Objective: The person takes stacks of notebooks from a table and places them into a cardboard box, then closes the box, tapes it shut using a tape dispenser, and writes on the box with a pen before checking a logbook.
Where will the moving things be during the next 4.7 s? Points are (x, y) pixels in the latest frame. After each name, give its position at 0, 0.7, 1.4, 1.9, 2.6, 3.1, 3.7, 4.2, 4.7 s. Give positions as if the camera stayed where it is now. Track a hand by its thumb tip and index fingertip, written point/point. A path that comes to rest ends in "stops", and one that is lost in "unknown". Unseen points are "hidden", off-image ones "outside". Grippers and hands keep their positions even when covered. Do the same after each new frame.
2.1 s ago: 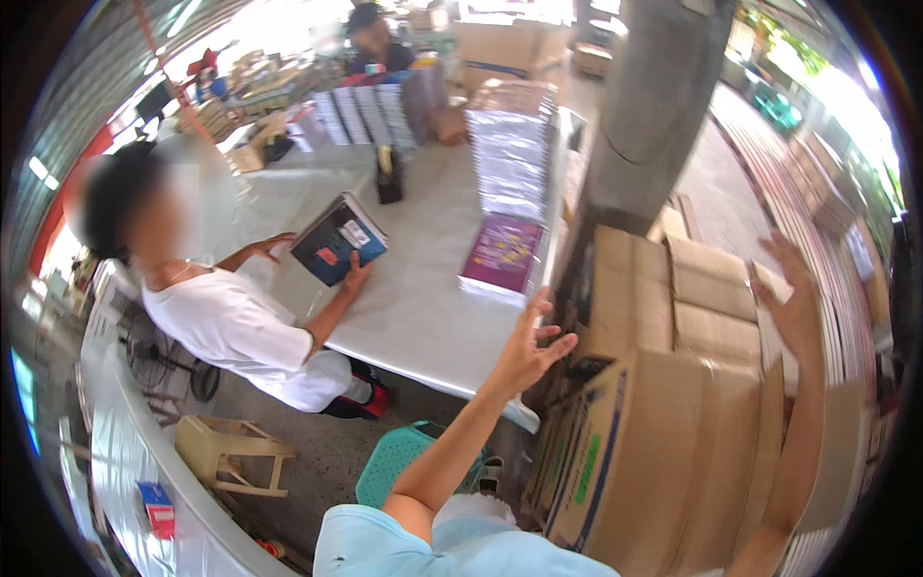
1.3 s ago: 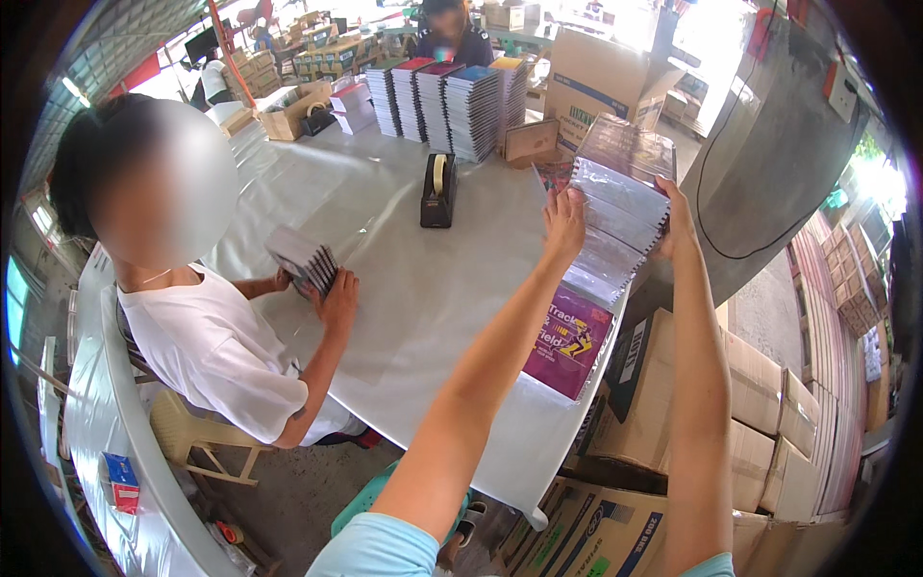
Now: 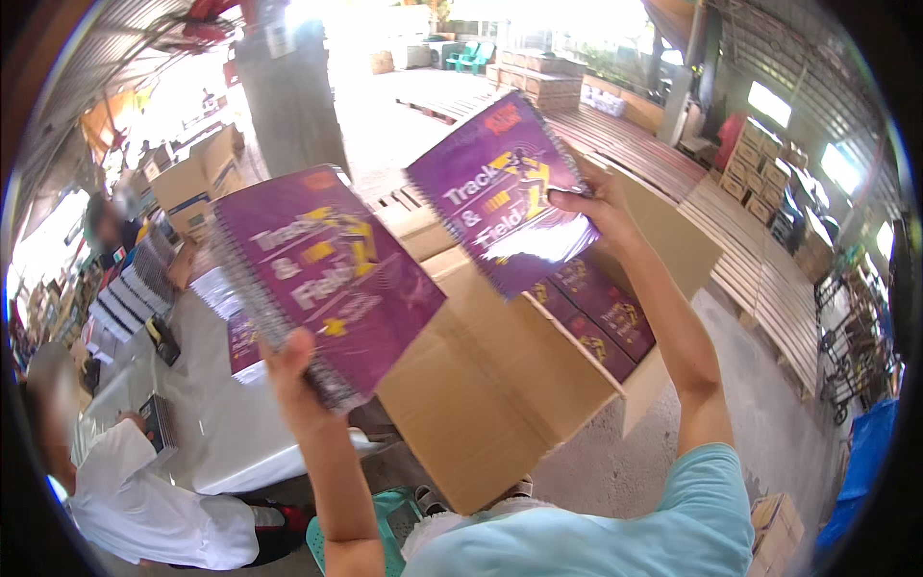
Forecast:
wrapped pack of purple notebooks: (326, 281) (484, 253) (575, 258) stops
wrapped pack of purple notebooks: (502, 195) (547, 283) stops
wrapped pack of purple notebooks: (230, 273) (230, 273) (230, 273) (230, 273) (230, 273) (231, 253) (233, 291) (184, 228) (281, 341)
wrapped pack of purple notebooks: (233, 286) (233, 286) (233, 286) (233, 286) (233, 286) (243, 279) (251, 325) (268, 223) (628, 206)
left hand: (296, 338)/(282, 288) (500, 417)/(455, 328) (537, 282)/(451, 236) (315, 452)/(284, 439) (225, 341)/(219, 354) (209, 274)/(212, 286) (221, 314)/(210, 316) (190, 271)/(146, 221) (221, 421)/(233, 369)
right hand: (550, 201)/(554, 155) (560, 268)/(551, 241) (577, 262)/(577, 233) (561, 270)/(559, 254) (270, 284)/(269, 255) (234, 246)/(258, 250) (255, 285)/(255, 295) (272, 234)/(248, 237) (638, 224)/(661, 169)

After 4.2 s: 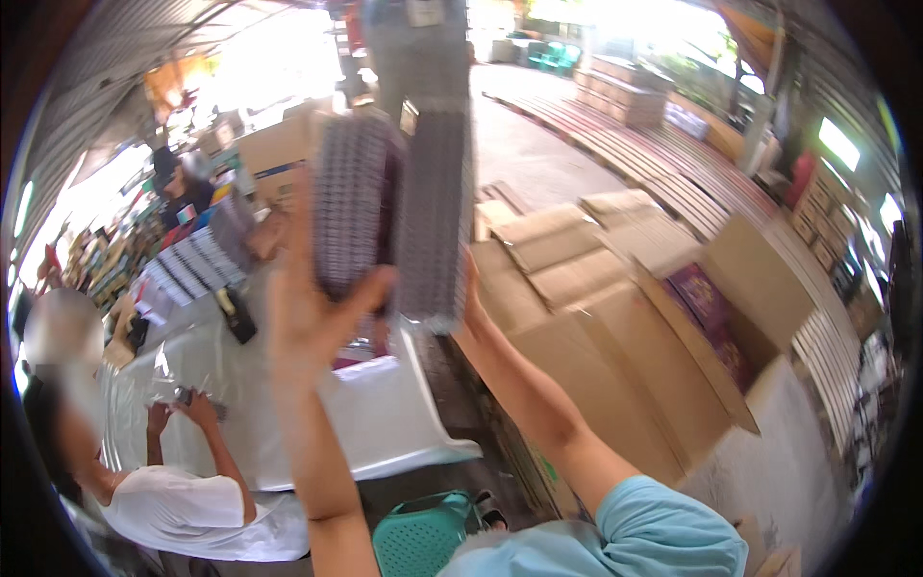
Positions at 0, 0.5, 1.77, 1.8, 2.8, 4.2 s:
wrapped pack of purple notebooks: (353, 209) (526, 382) (734, 350) (733, 351) hidden (736, 354)
wrapped pack of purple notebooks: (433, 216) (795, 274) (733, 372) stops
wrapped pack of purple notebooks: (363, 343) (363, 343) (363, 343) (363, 343) (363, 343) (348, 282)
wrapped pack of purple notebooks: (367, 367) (367, 367) (367, 367) (367, 367) (367, 367) (779, 268)
left hand: (368, 275)/(293, 189) (451, 492)/(457, 419) (766, 360)/(709, 312) (754, 369)/(689, 325) (345, 349)/(320, 350) (366, 312)/(335, 295)
right hand: (452, 234)/(411, 231) (784, 286)/(805, 240) (733, 370)/(729, 342) (733, 369)/(728, 343) (396, 347)/(402, 320) (798, 325)/(835, 294)

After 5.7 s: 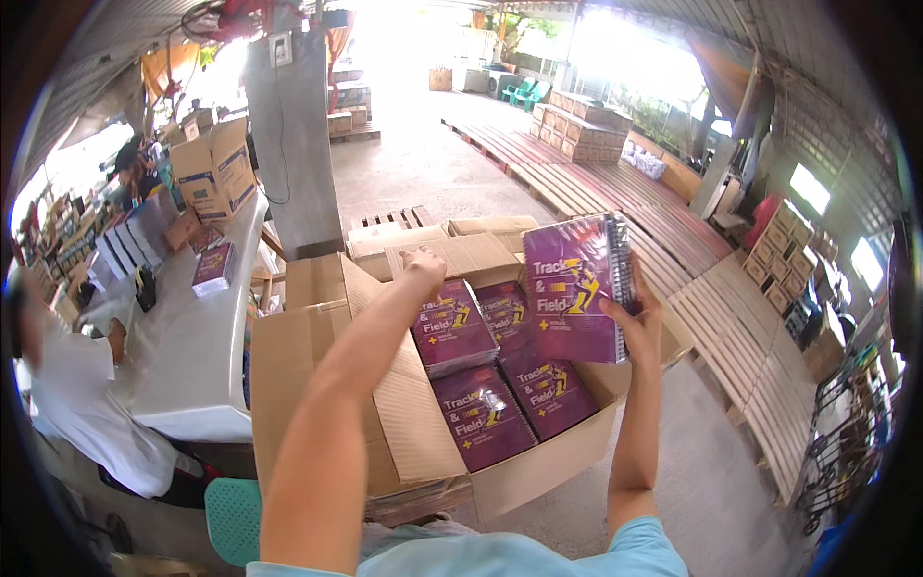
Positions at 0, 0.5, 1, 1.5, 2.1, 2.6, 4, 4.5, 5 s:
wrapped pack of purple notebooks: (577, 288) (524, 305) stops
wrapped pack of purple notebooks: (213, 267) (213, 267) (213, 267) (213, 267) (213, 267) (213, 259) (496, 410) (487, 408) (487, 408)
left hand: (448, 312)/(441, 265) (456, 354)/(436, 315) (399, 396)/(408, 317) (215, 323)/(214, 328) (218, 280)/(205, 300) (212, 266)/(191, 263) (199, 459)/(149, 386) (295, 439)/(272, 398) (289, 492)/(255, 452)
right hand: (603, 302)/(631, 257) (490, 352)/(503, 307) (491, 366)/(492, 318) (412, 267)/(412, 243) (236, 391)/(262, 360) (240, 384)/(267, 354) (524, 420)/(548, 378) (508, 398)/(531, 360) (457, 360)/(458, 329)

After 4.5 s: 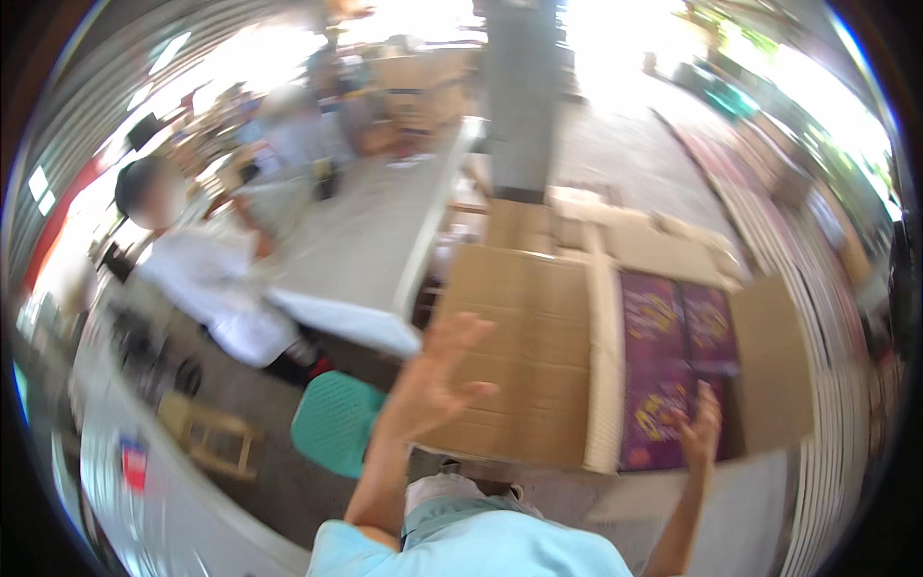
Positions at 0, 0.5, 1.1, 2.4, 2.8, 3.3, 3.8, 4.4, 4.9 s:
wrapped pack of purple notebooks: hidden hidden hidden (237, 238) (237, 238) (237, 238) (294, 213) (256, 304) hidden
left hand: (483, 386)/(479, 337) (435, 430)/(418, 380) (457, 415)/(431, 373) (448, 412)/(443, 396) (408, 392)/(395, 374) (348, 298)/(331, 321) (333, 277)/(314, 294) (247, 343)/(248, 328) (505, 478)/(515, 412)
right hand: (672, 410)/(702, 381) (638, 353)/(648, 324) (643, 303)/(655, 284) (653, 298)/(675, 277) (641, 301)/(667, 280) (638, 306)/(659, 289) unknown

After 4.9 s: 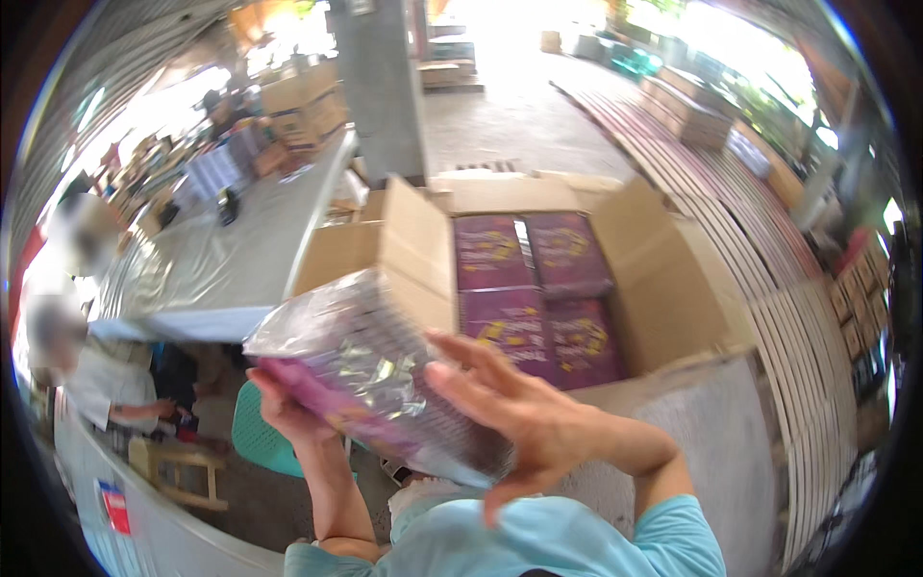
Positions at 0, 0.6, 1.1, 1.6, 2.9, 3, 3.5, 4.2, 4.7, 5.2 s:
wrapped pack of purple notebooks: (378, 378) (638, 337) (613, 338) hidden hidden hidden hidden hidden hidden hidden
left hand: (270, 355)/(287, 308) (429, 382)/(392, 344) (435, 442)/(502, 424) (543, 254)/(510, 229) (549, 314)/(527, 244) (516, 294)/(485, 238) (563, 343)/(561, 306) (579, 380)/(569, 320) (584, 391)/(579, 330) (574, 400)/(573, 339)
right hand: (493, 498)/(451, 355) (624, 336)/(639, 284) (661, 310)/(651, 274) (548, 361)/(556, 315) (580, 287)/(580, 263) (563, 300)/(567, 272) (574, 285)/(579, 257) (589, 280)/(615, 250) (531, 222)/(540, 199) (521, 210)/(535, 210)

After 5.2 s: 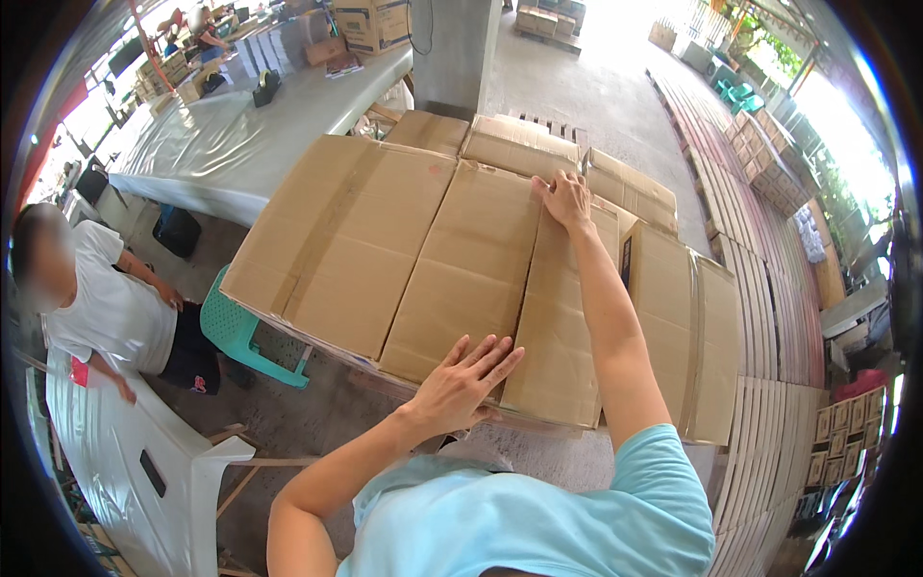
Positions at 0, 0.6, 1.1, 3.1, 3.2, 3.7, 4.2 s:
left hand: (495, 415)/(518, 352) (498, 410)/(520, 357) (514, 400)/(524, 359) (540, 412)/(545, 352) (601, 424)/(608, 369) (685, 566)/(715, 548) (764, 475)/(778, 453)
right hand: (535, 181)/(552, 186) (539, 172)/(554, 187) (525, 175)/(541, 183) (517, 543)/(512, 546) (539, 542)/(534, 542) (636, 543)/(633, 542) (661, 532)/(656, 532)

